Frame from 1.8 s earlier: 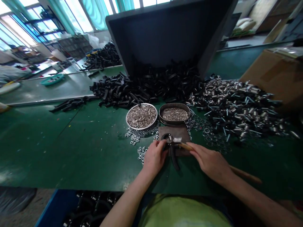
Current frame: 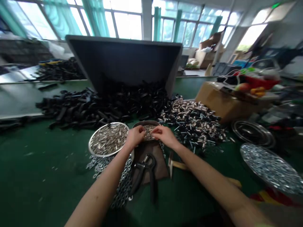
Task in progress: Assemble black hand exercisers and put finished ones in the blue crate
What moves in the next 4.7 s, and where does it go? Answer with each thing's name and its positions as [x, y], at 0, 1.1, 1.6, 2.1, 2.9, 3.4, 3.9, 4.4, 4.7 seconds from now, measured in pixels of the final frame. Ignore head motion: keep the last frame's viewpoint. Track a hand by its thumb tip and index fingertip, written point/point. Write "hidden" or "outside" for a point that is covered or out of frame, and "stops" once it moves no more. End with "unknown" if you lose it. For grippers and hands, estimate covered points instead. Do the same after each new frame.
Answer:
wooden-handled hammer: [187, 168] [187, 168] [194, 170] [178, 158] [179, 174] [176, 167] [195, 173] stops
black hand exerciser: [147, 172] [148, 170] [149, 171] [150, 172] [148, 172] [148, 169] [119, 174] [44, 213] [54, 204]
left hand: [143, 133]/[145, 133] [144, 169]/[143, 168] [145, 168]/[144, 168] [145, 168]/[144, 168] [142, 179]/[137, 176] [141, 179]/[138, 178] [114, 179]/[110, 180] [80, 180]/[78, 179] [125, 159]/[125, 159]
right hand: [152, 136]/[150, 134] [145, 157]/[145, 156] [184, 171]/[187, 167] [167, 157]/[161, 148] [170, 173]/[161, 163] [165, 165]/[158, 155] [183, 170]/[177, 160] [158, 124]/[155, 120] [146, 114]/[147, 111]

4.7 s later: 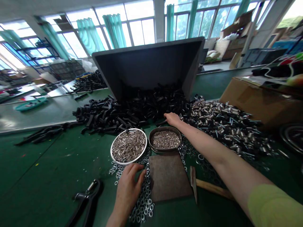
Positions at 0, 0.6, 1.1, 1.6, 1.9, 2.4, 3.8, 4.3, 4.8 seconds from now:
black hand exerciser: [162, 121] [161, 167] [110, 187] [134, 174] [136, 174] [147, 201] [172, 206] [174, 208] [174, 210]
steel coil spring: hidden hidden hidden [179, 123] [185, 135] [177, 197] [179, 193] [180, 192] [174, 183]
left hand: [145, 170]/[145, 169] [170, 172]/[170, 167] [122, 182]/[121, 180] [127, 175]/[131, 172] [128, 175]/[134, 170] [167, 200]/[162, 190] [190, 211]/[183, 204] [189, 218]/[183, 207] [170, 184]/[180, 199]
right hand: [164, 119]/[165, 116] [181, 128]/[174, 126] [182, 122]/[179, 121] [183, 126]/[179, 123] [185, 138]/[182, 134] [175, 207]/[176, 195] [177, 197]/[173, 194] [194, 157]/[194, 158] [176, 190]/[176, 193]

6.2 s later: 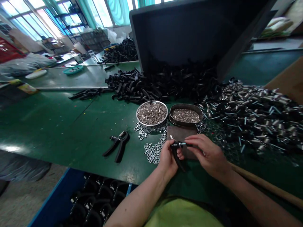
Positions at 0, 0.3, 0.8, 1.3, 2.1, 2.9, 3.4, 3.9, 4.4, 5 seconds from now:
black hand exerciser: [177, 154] [175, 148] [172, 147] [174, 146] [178, 147] [178, 149] [178, 149] [180, 149] [169, 147] [168, 149]
steel coil spring: [172, 138] [168, 137] [167, 137] [170, 135] hidden hidden hidden [182, 142] [179, 142] hidden
left hand: [174, 140]/[177, 146] [173, 142]/[175, 145] [171, 142]/[171, 145] [174, 141]/[172, 143] [184, 157]/[176, 144] [182, 158]/[177, 143] [181, 158]/[177, 144] [183, 158]/[181, 140] [164, 133]/[171, 139] [172, 142]/[174, 138]
right hand: [190, 147]/[185, 144] [181, 144]/[182, 144] [180, 145]/[181, 142] unknown

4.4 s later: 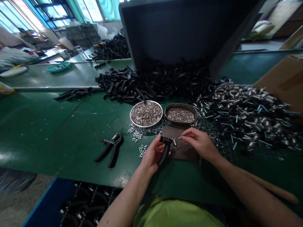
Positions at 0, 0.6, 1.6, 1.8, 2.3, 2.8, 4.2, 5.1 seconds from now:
wooden-handled hammer: [241, 172] [241, 172] [236, 168] [234, 169] [206, 166] [221, 172] hidden hidden
black hand exerciser: [165, 149] [164, 151] [167, 152] [167, 151] [167, 152] [167, 151] [172, 162] [189, 154]
steel coil spring: [175, 143] hidden [181, 141] [181, 141] [181, 141] [181, 141] [184, 157] hidden
left hand: [159, 135]/[167, 141] [168, 145]/[170, 139] [171, 161]/[166, 147] [171, 161]/[166, 146] [172, 162]/[166, 147] [172, 161]/[166, 147] [182, 177]/[176, 157] [142, 103]/[145, 100]
right hand: [181, 136]/[181, 135] [173, 143]/[173, 143] [218, 159]/[218, 158] [213, 160]/[215, 157] [189, 150]/[181, 145] [200, 156]/[194, 148] [183, 154]/[182, 153] [188, 142]/[185, 143]

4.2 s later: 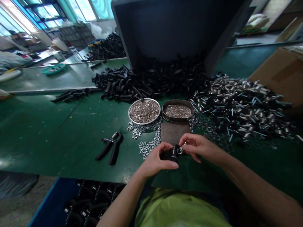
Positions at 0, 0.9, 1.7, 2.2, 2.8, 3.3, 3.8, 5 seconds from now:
black hand exerciser: [170, 154] [187, 149] [187, 146] [181, 152] [175, 149] [174, 155] [173, 147] [175, 147]
steel coil spring: [181, 149] hidden [185, 130] [183, 133] [177, 141] [180, 147] hidden hidden
hooked black plastic handle: hidden [139, 98] [118, 103] [169, 137] [168, 143] [168, 152] [167, 149] hidden
left hand: [179, 167]/[174, 151] [139, 101]/[142, 98] [126, 108]/[124, 105] [189, 154]/[178, 138] [184, 157]/[170, 129] [183, 166]/[172, 140] [167, 136]/[165, 127] [162, 136]/[160, 136]
right hand: [180, 146]/[180, 146] [186, 136]/[183, 138] [185, 135]/[181, 135] [184, 141]/[180, 143] [184, 142]/[178, 147] [175, 150]/[175, 153] [175, 135]/[178, 137] [176, 129]/[174, 128]

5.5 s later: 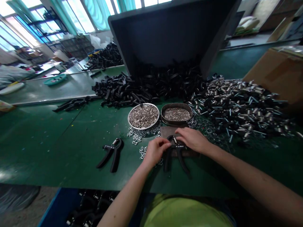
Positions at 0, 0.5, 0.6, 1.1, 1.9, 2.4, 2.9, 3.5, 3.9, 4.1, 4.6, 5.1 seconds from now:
wooden-handled hammer: [242, 165] [243, 163] [238, 159] [220, 158] [251, 173] [226, 154] [226, 154] [226, 154] [226, 154] [226, 154] [226, 154] [239, 164]
black hand exerciser: [175, 151] [178, 151] [178, 151] [176, 151] [174, 145] [173, 149] [174, 149] [174, 149] [174, 150] [174, 150] [176, 149] [177, 148]
left hand: [171, 144]/[170, 145] [174, 145]/[178, 145] [175, 145]/[178, 147] [174, 154]/[169, 144] [171, 151]/[173, 142] [183, 161]/[178, 149] [174, 117]/[174, 117] [176, 116]/[176, 115] [166, 140]/[163, 140] [165, 143]/[163, 143] [175, 146]/[175, 145] [175, 145]/[174, 143]
right hand: [179, 137]/[177, 135] [217, 152]/[218, 151] [212, 145]/[209, 143] [197, 147]/[188, 140] [218, 158]/[215, 149] [186, 117]/[186, 117] [185, 110]/[184, 111] [184, 130]/[183, 128] [179, 134]/[178, 135] [178, 135]/[177, 136] [181, 136]/[178, 133] [225, 159]/[227, 158]

